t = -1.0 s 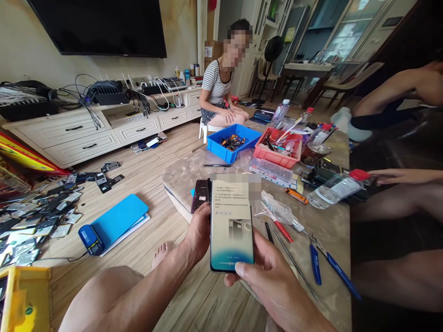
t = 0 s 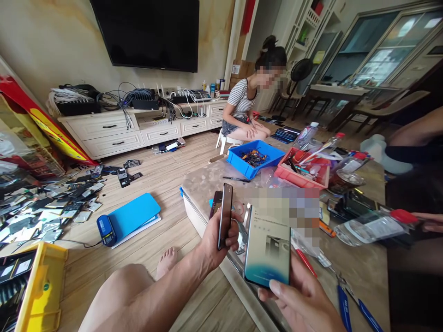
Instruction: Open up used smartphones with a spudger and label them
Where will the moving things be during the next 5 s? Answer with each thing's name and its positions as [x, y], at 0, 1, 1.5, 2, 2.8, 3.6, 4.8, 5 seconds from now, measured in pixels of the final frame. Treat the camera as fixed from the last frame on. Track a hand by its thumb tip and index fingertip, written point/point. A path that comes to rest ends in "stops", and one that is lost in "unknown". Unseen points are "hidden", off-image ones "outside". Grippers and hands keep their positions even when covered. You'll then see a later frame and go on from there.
smartphone with lit screen: [269, 243] [272, 241] [274, 242] [276, 242] [277, 242] [278, 241] stops
black smartphone with white sticker: [225, 217] [227, 219] [229, 221] [231, 222] [232, 228] [241, 231] [239, 226] [238, 223]
left hand: [233, 215]/[240, 221] [233, 214]/[242, 222] [237, 217]/[243, 225] [239, 217]/[242, 227] [239, 214]/[237, 230] [241, 209]/[240, 225] [235, 209]/[241, 213] [235, 210]/[241, 211]
right hand: [269, 271]/[264, 242] [298, 254]/[273, 238] [301, 254]/[273, 238] [301, 254]/[276, 240] [306, 257]/[277, 239] [304, 253]/[281, 234] [288, 273]/[274, 238] [285, 274]/[273, 238]

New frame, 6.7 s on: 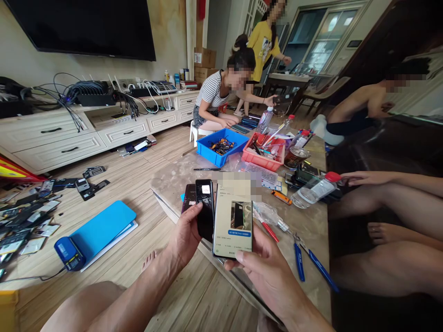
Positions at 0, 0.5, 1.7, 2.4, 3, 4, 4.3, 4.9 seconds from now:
smartphone with lit screen: [233, 219] [233, 220] [232, 220] [233, 220] [233, 220] [244, 212] stops
left hand: [203, 203]/[210, 200] [205, 203]/[208, 201] [213, 211]/[210, 205] [214, 212]/[211, 205] [213, 211]/[211, 204] [207, 207]/[208, 200] [203, 205]/[205, 202] [199, 201]/[206, 202]
right hand: [235, 248]/[228, 220] [235, 249]/[228, 221] [235, 249]/[228, 219] [236, 249]/[228, 221] [235, 250]/[229, 219] [251, 236]/[242, 216] stops

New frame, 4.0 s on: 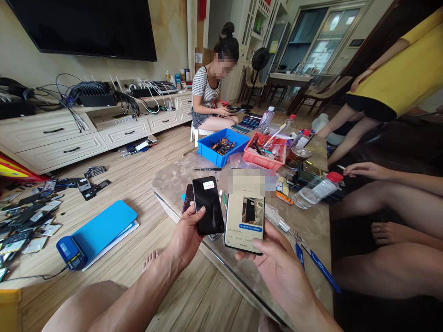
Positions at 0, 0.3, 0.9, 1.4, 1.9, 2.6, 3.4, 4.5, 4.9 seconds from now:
left hand: [208, 206]/[209, 200] [204, 205]/[206, 202] stops
right hand: [252, 235]/[243, 216] [253, 236]/[243, 213] [252, 235]/[242, 213] [251, 229]/[243, 213] stops

